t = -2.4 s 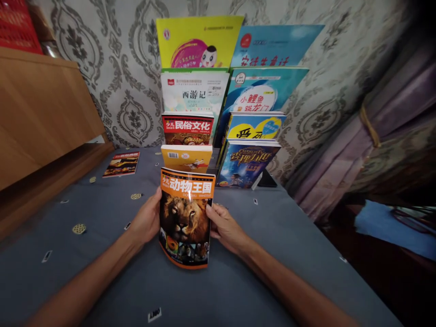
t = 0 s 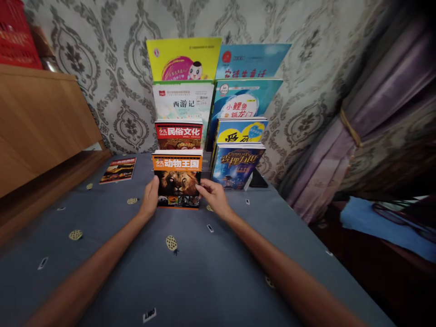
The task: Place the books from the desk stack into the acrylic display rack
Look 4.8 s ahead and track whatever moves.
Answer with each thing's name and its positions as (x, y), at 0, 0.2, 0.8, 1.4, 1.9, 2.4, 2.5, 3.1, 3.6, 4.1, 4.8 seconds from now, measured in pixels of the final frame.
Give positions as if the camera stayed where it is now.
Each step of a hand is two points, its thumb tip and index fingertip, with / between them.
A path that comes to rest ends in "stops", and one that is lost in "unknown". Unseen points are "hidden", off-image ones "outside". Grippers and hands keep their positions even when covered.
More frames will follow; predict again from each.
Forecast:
orange lion-cover book: (178, 183) (177, 181) (179, 152) (179, 159) (180, 160) (181, 170) stops
left hand: (159, 174)/(166, 180) (160, 173)/(165, 182) (158, 146)/(157, 159) (159, 153)/(161, 159) (159, 155)/(160, 159) (161, 159)/(159, 162) (161, 160)/(159, 162) (161, 160)/(161, 163) (160, 160)/(160, 163) (161, 156)/(158, 159) (136, 178)/(127, 174)
right hand: (194, 185)/(199, 192) (194, 183)/(200, 191) (198, 158)/(194, 157) (198, 163)/(195, 164) (200, 164)/(199, 167) (197, 173)/(200, 176) (198, 173)/(200, 174) (199, 171)/(199, 172) (200, 171)/(197, 173) (200, 170)/(196, 169) (187, 190)/(193, 194)

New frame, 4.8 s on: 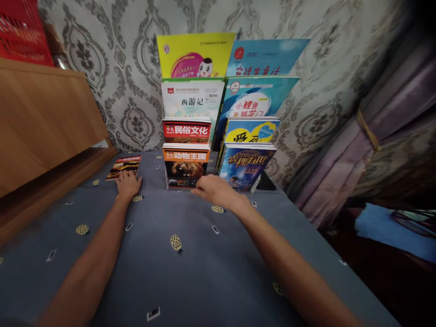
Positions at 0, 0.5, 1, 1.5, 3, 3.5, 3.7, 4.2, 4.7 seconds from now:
red Great Wall cover book: (125, 167) (123, 170) (122, 172) (129, 216) (186, 236) stops
right hand: (192, 190)/(198, 194) (173, 210)/(173, 210) (174, 209)/(174, 211) (173, 209)/(173, 211) (175, 225)/(172, 209) (195, 217)/(193, 206) (196, 217)/(193, 206) (200, 212)/(193, 203) (203, 208)/(195, 197)

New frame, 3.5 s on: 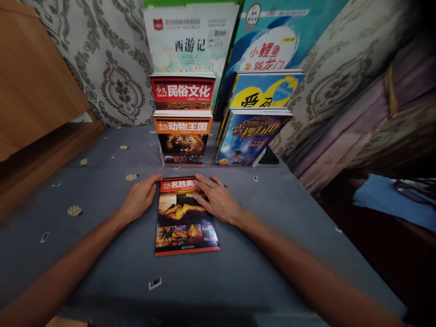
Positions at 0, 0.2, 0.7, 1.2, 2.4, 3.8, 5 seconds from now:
left hand: (155, 184)/(163, 177) (155, 185)/(164, 179) (154, 186)/(165, 180) (155, 185)/(164, 180) (167, 186)/(177, 181) (201, 229)/(220, 227) (156, 181)/(167, 173)
right hand: (194, 194)/(191, 183) (195, 194)/(192, 183) (199, 189)/(192, 180) (202, 185)/(194, 174) (204, 182)/(197, 171) (207, 175)/(203, 164) (162, 201)/(157, 197)

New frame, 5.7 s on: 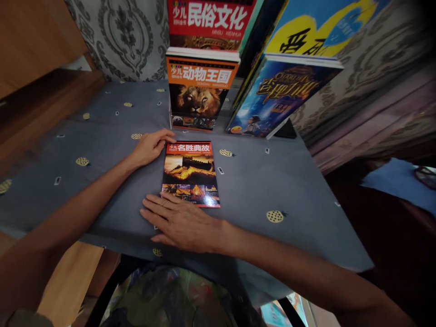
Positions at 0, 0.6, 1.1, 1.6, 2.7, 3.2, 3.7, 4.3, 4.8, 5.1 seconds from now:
red Great Wall cover book: (190, 172) (190, 171) (188, 172) (190, 173) (185, 139) (178, 141) (179, 137) (186, 133) (195, 117) (198, 100)
left hand: (164, 142)/(175, 135) (165, 143)/(175, 138) (169, 146)/(173, 142) (172, 140)/(169, 133) (162, 117)/(165, 130) unknown
right hand: (149, 242)/(141, 212) (192, 246)/(186, 206) (197, 184)/(198, 163) (193, 169)/(197, 152) (208, 152)/(203, 147) (210, 156)/(203, 154) (215, 152)/(206, 150) (222, 146)/(213, 146) (225, 128)/(217, 130) (230, 111)/(222, 113)

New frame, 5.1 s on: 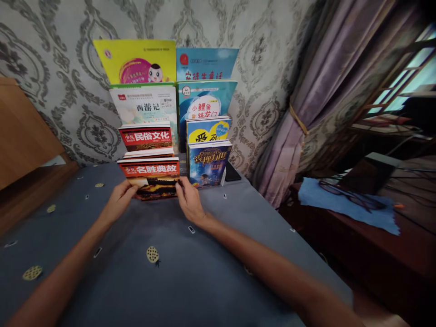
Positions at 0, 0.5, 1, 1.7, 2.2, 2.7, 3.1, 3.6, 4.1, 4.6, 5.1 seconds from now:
red Great Wall cover book: (153, 181) (155, 159) (152, 161) (155, 165) (155, 168) (154, 171) (154, 173) stops
left hand: (142, 185)/(145, 182) (137, 163)/(140, 159) (136, 166)/(139, 162) (136, 171)/(133, 167) (139, 168)/(127, 145) (132, 169)/(130, 147) (128, 168)/(133, 150) (126, 168)/(133, 151) (128, 169)/(134, 152) (132, 169)/(125, 152) (131, 169)/(129, 152)
right hand: (177, 184)/(173, 185) (177, 162)/(173, 162) (174, 165)/(170, 166) (177, 169)/(173, 172) (177, 172)/(173, 172) (177, 176)/(174, 177) (177, 178)/(174, 180) (174, 163)/(167, 145) (176, 164)/(168, 148) (169, 159)/(170, 146) (170, 152)/(164, 159)

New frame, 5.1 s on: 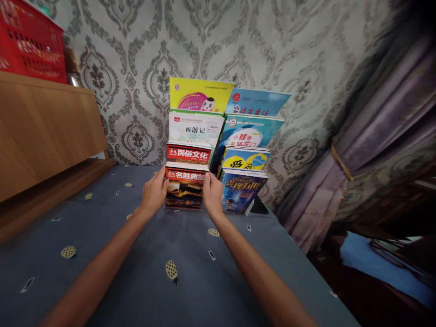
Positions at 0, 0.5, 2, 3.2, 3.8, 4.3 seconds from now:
left hand: (166, 179)/(168, 163) (167, 176)/(169, 163) (167, 177)/(170, 164) (166, 165)/(170, 160) (173, 154)/(166, 137) (171, 152)/(171, 138)
right hand: (207, 172)/(198, 176) (207, 166)/(202, 168) (203, 175)/(197, 179) (208, 165)/(201, 162) (210, 159)/(209, 148) (209, 158)/(208, 146)

